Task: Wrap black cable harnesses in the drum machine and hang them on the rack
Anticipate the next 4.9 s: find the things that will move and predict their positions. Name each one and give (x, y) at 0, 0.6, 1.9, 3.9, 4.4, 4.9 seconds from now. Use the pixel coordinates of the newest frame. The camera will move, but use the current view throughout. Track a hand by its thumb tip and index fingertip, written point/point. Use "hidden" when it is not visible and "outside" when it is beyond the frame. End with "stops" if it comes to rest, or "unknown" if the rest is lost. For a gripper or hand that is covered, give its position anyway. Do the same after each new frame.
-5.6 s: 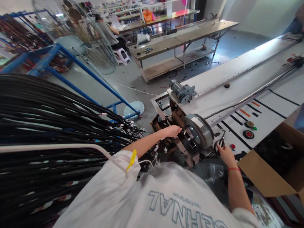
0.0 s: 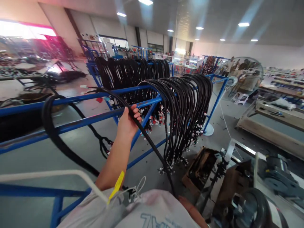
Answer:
black cable harness: (133, 116) (139, 134) (293, 223) (232, 179) (233, 182) (232, 183)
left hand: (126, 104)/(133, 106) (139, 141)/(144, 137) outside (225, 186)/(225, 190) (229, 189)/(227, 193) (228, 192)/(226, 194)
right hand: (175, 204)/(179, 205) (140, 148)/(143, 149) outside unknown

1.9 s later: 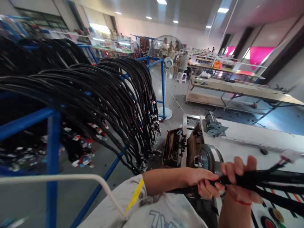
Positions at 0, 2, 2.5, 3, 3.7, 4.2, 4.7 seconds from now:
black cable harness: (223, 181) (190, 149) (192, 151) (191, 152) (190, 150) (189, 151) (188, 154)
left hand: (224, 176)/(212, 186) (189, 156)/(190, 158) (191, 157)/(191, 160) (191, 158)/(191, 161) (192, 157)/(191, 160) (192, 160)/(191, 162) (190, 163)/(189, 166)

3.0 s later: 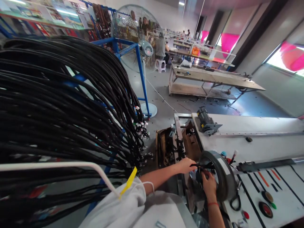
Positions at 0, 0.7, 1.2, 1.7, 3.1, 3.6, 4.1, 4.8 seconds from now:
black cable harness: (197, 165) (196, 164) (196, 167) (194, 169) hidden hidden (203, 174) (185, 172)
long dark metal guide cover: (264, 165) (264, 165) (264, 165) (264, 165) (274, 167) (248, 168) (256, 169) (254, 169)
right hand: (203, 172)/(202, 173) (203, 174)/(203, 176) (204, 175)/(205, 176) (200, 171)/(200, 166) (248, 152)/(244, 156) (244, 160)/(245, 168) (252, 173)/(249, 167) (264, 206)/(273, 209)

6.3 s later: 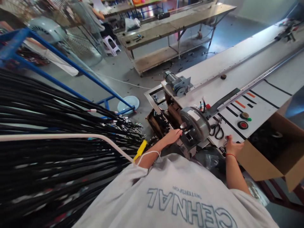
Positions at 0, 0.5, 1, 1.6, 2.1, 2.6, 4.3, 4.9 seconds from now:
black cable harness: (183, 130) (181, 130) (180, 132) (176, 136) (179, 135) stops
left hand: (182, 131)/(182, 136) (179, 132)/(178, 138) (178, 134)/(177, 138) (174, 138)/(172, 143) (177, 134)/(177, 142) (177, 137)/(176, 143) (179, 131)/(181, 139) (179, 136)/(180, 142)

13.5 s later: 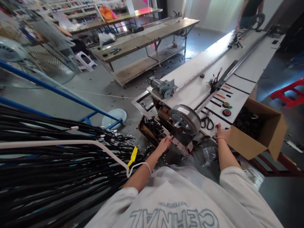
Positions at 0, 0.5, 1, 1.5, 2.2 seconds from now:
black cable harness: (172, 136) (173, 137) (166, 145) stops
left hand: (171, 135)/(170, 142) (172, 135)/(171, 143) (164, 155)/(163, 157) (162, 155)/(162, 157) (164, 156)/(162, 160)

